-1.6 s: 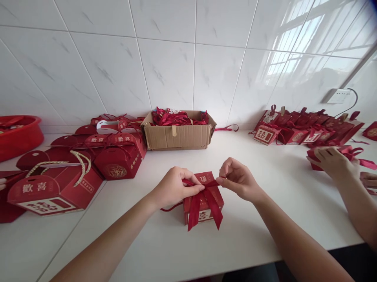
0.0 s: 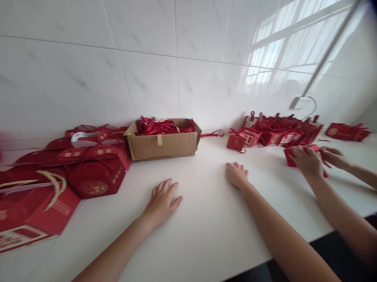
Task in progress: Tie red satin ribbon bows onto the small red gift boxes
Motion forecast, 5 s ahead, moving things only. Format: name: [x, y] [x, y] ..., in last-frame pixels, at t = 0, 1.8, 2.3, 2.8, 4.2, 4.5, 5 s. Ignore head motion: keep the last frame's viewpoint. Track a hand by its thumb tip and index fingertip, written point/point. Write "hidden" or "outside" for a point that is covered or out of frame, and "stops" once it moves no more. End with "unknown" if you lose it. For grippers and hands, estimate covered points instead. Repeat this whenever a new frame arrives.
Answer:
small red gift box with ribbon bow and red cord handles: [236, 142] [230, 132] stops
small red gift box with gold rope handles: [29, 215] hidden hidden hidden [141, 191] [172, 182] [172, 182]
right hand: [228, 170]/[227, 166] [230, 137]/[239, 135] [228, 139]/[231, 138] [230, 148]/[232, 145] [232, 165]/[234, 161] stops

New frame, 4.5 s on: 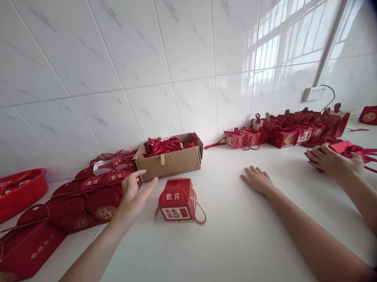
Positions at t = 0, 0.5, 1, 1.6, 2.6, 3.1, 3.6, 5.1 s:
small red gift box with gold rope handles: [177, 201] [177, 201] [177, 201] [177, 201] [177, 201] [177, 201] [177, 201] [184, 209]
red satin ribbon: hidden hidden [150, 150] [144, 158] [166, 189] [209, 202] [228, 196] [205, 208]
left hand: [157, 176]/[147, 170] [149, 141]/[150, 142] [158, 152]/[160, 160] [148, 158]/[151, 150] unknown
right hand: [242, 175]/[246, 169] [242, 176]/[245, 170] [242, 176]/[246, 169] [180, 144]/[168, 165] [215, 127]/[213, 131] [237, 127]/[234, 133] [244, 123]/[239, 128] [182, 197]/[184, 184]

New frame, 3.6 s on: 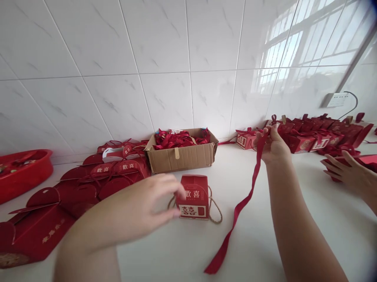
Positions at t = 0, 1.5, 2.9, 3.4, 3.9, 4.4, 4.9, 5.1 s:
small red gift box with gold rope handles: [193, 197] [202, 207] [197, 202] [196, 202] [198, 205] stops
red satin ribbon: [247, 197] [232, 209] hidden [214, 183] [218, 199] [219, 198] [219, 197] [198, 185]
right hand: [273, 123]/[267, 128] [207, 196]/[204, 181] unknown

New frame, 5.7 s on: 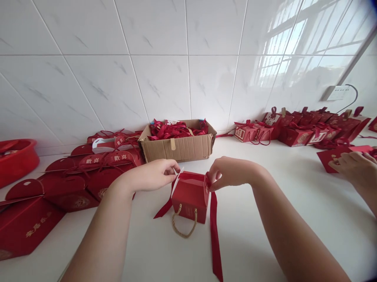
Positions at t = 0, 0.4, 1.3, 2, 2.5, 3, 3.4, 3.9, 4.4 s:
small red gift box with gold rope handles: [191, 197] [190, 197] [190, 197] [188, 207] [188, 215] stops
red satin ribbon: [197, 183] [193, 177] [191, 176] [187, 183] [185, 188] [184, 188] [185, 186] [195, 185] [197, 187]
left hand: [180, 177]/[180, 176] [169, 177]/[155, 178] unknown
right hand: [213, 192]/[213, 190] [218, 185]/[213, 177] [216, 174]/[238, 180] [235, 127]/[229, 145] [278, 101]/[217, 132] [236, 126]/[210, 126] [235, 125]/[216, 117] [232, 129]/[227, 115] [225, 128]/[228, 105]

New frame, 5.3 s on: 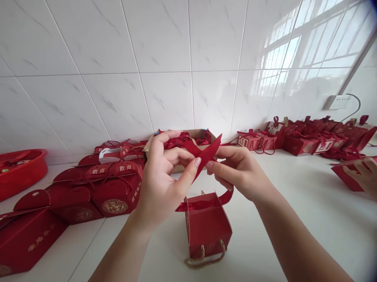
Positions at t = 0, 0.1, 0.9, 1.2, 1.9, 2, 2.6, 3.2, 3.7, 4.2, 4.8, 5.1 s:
small red gift box with gold rope handles: [207, 226] [207, 226] [207, 226] [207, 226] [208, 231] [209, 230] [212, 229] [213, 228] [215, 230] [216, 230] [226, 244] [227, 245]
red satin ribbon: [204, 159] [204, 159] [201, 173] [202, 161] [205, 208] [206, 209] [207, 211] [209, 213] [211, 214] [214, 216] [229, 210] [229, 209]
left hand: [200, 161]/[184, 137] [201, 162]/[184, 137] [196, 161]/[197, 150] [184, 152]/[180, 135] [138, 231]/[149, 219] [150, 227]/[156, 217] [200, 218]/[187, 205] [204, 221]/[183, 229] [209, 222]/[195, 228] [205, 222]/[181, 229] [224, 211]/[214, 200] [233, 201]/[226, 201]
right hand: [205, 163]/[197, 160] [203, 165]/[195, 161] [216, 171]/[200, 179] [225, 152]/[213, 151] [266, 209]/[266, 216] [261, 201]/[257, 198] [215, 206]/[228, 209] [222, 213]/[239, 217] [225, 212]/[242, 218] [228, 197]/[251, 211] [244, 213]/[229, 210] [233, 209]/[223, 196]

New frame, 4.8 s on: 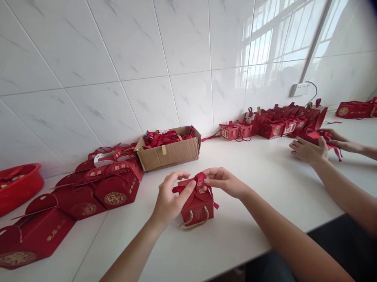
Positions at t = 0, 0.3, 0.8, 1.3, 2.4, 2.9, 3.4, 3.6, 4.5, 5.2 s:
small red gift box with gold rope handles: [196, 203] [197, 203] [196, 204] [197, 206] [197, 205] [197, 203] [198, 204] [198, 204] [198, 203] [200, 220]
red satin ribbon: [199, 182] [199, 181] [194, 184] [189, 186] [192, 180] [191, 181] [194, 183] [193, 183] [196, 186] [205, 204]
left hand: [193, 181]/[189, 177] [199, 174]/[196, 176] [182, 182]/[179, 184] [181, 190]/[180, 194] [185, 183]/[185, 186] [192, 183]/[189, 184] [192, 186]/[191, 187] [189, 185]/[192, 186] [193, 189]/[193, 188] [192, 200]/[196, 200]
right hand: [205, 180]/[198, 182] [200, 180]/[196, 174] [197, 180]/[196, 185] [193, 183]/[194, 188] [193, 179]/[196, 179] [194, 180]/[192, 182] [193, 188]/[192, 187] [194, 186]/[193, 186] [197, 184]/[195, 192] [199, 187]/[199, 188]

